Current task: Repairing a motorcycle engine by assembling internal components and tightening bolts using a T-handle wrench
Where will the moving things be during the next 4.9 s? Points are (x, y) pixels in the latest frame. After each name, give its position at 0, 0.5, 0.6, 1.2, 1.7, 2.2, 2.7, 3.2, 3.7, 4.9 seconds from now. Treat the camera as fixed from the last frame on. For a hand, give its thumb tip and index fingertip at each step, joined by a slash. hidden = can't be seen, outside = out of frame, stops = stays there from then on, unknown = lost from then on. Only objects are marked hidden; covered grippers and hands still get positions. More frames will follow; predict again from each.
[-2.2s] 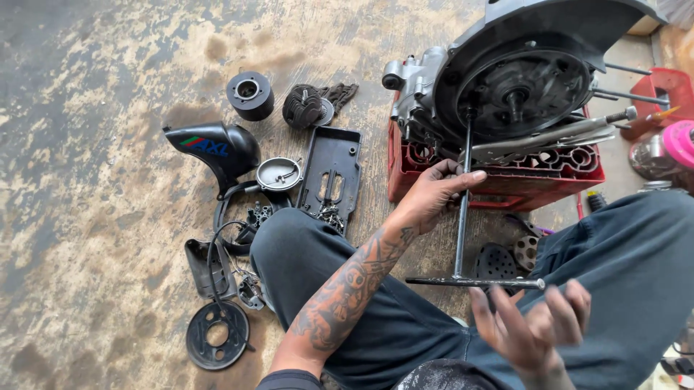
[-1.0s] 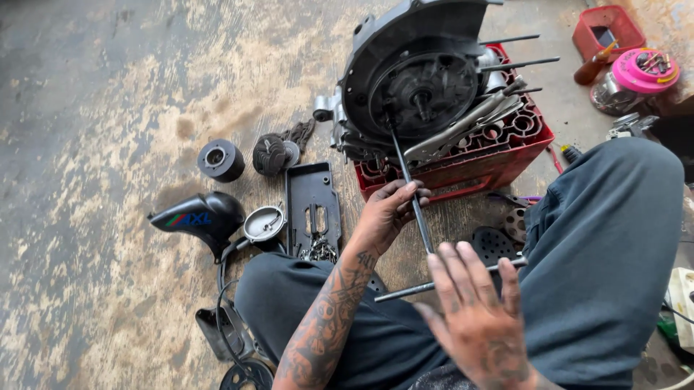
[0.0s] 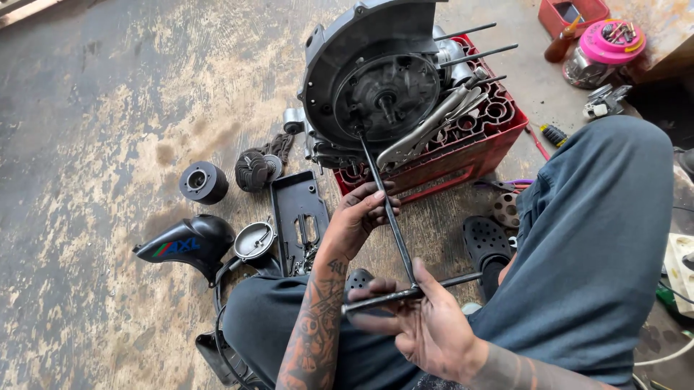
black T-handle socket wrench: (390, 217) (386, 216) (383, 213) (382, 221) (391, 218) (390, 218) (384, 225) (375, 222) (378, 225) (368, 225)
left hand: (377, 195)/(389, 188) (379, 194)/(380, 193) (378, 192)/(377, 194) (379, 193)/(378, 196) (371, 190)/(390, 189) (376, 192)/(391, 199) (373, 193)/(386, 200) (344, 201)/(351, 198) (303, 292)/(317, 331) (377, 266)/(391, 301)
right hand: (422, 262)/(378, 287) (381, 347)/(356, 345) (403, 312)/(372, 286) (383, 301)/(394, 252) (416, 260)/(384, 271) outside/(372, 357) (409, 301)/(370, 296) (406, 286)/(418, 285) (412, 301)/(425, 278) (406, 307)/(405, 312)

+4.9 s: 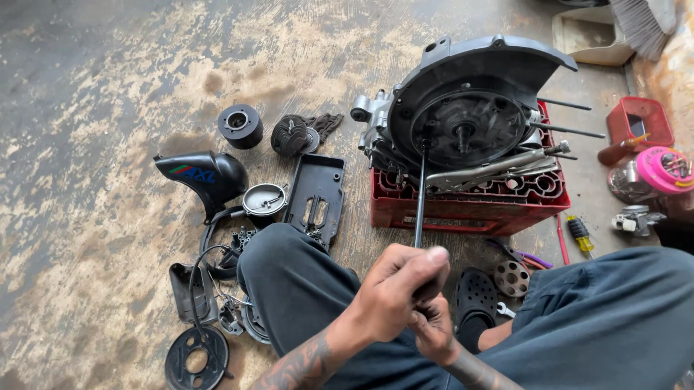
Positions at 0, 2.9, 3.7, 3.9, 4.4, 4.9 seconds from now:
black T-handle socket wrench: (420, 222) (429, 221) (425, 230) (398, 250) (391, 239) (396, 273)
right hand: (409, 311)/(403, 316) (417, 313)/(404, 296) (434, 224)/(418, 207) (406, 254)/(396, 245) (394, 247)/(389, 237) (401, 280)/(394, 273)

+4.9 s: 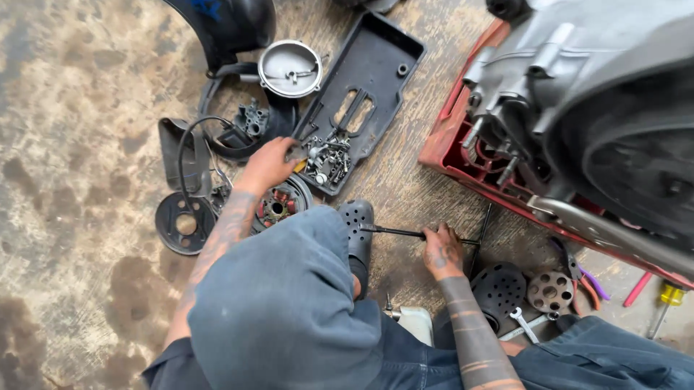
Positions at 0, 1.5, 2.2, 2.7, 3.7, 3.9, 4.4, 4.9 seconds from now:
black T-handle socket wrench: (425, 235) (444, 254) (466, 292) (464, 289) (458, 280) stops
left hand: (296, 162)/(294, 146) (307, 167)/(309, 161) outside outside outside outside outside outside
right hand: (427, 246)/(423, 233) (424, 255)/(431, 241) (454, 298)/(462, 273) (441, 296)/(447, 267) (441, 287)/(444, 260) (451, 283)/(453, 258) stops

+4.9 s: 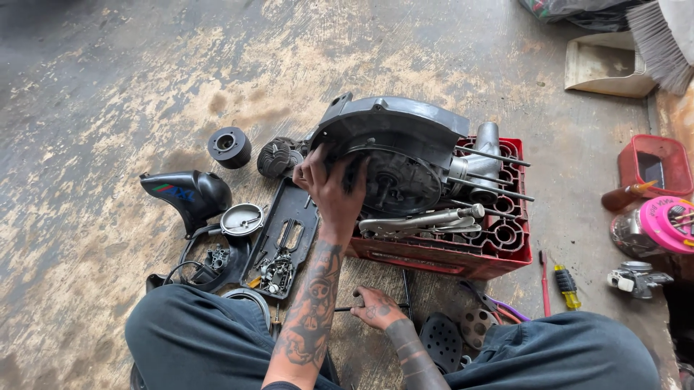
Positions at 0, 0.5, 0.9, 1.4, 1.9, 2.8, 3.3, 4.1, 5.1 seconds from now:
right hand: (353, 311)/(359, 296) (352, 309)/(358, 295) (354, 310)/(358, 296) (353, 310)/(357, 297) (353, 309)/(359, 294) (352, 304)/(356, 290) (352, 305)/(357, 293) (346, 299)/(353, 290) (351, 304)/(354, 288)

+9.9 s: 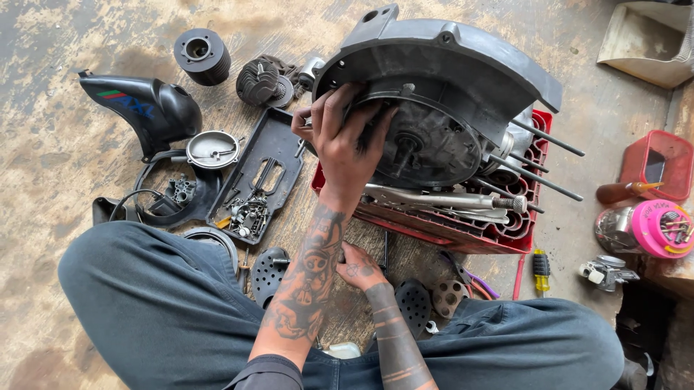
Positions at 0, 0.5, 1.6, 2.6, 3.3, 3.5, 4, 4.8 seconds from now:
black T-handle socket wrench: (342, 262) (341, 262) (343, 262) (336, 264) (325, 264) stops
left hand: (392, 106)/(382, 109) (390, 109)/(386, 103) (391, 112)/(380, 104) (392, 114)/(389, 103) (268, 133)/(274, 127) (245, 179)/(242, 171) (229, 221)/(232, 212) (239, 203)/(242, 196)
right hand: (331, 262)/(341, 261) (332, 261)/(340, 259) (333, 260)/(339, 256) (330, 270)/(338, 256) (324, 273)/(331, 259) stops

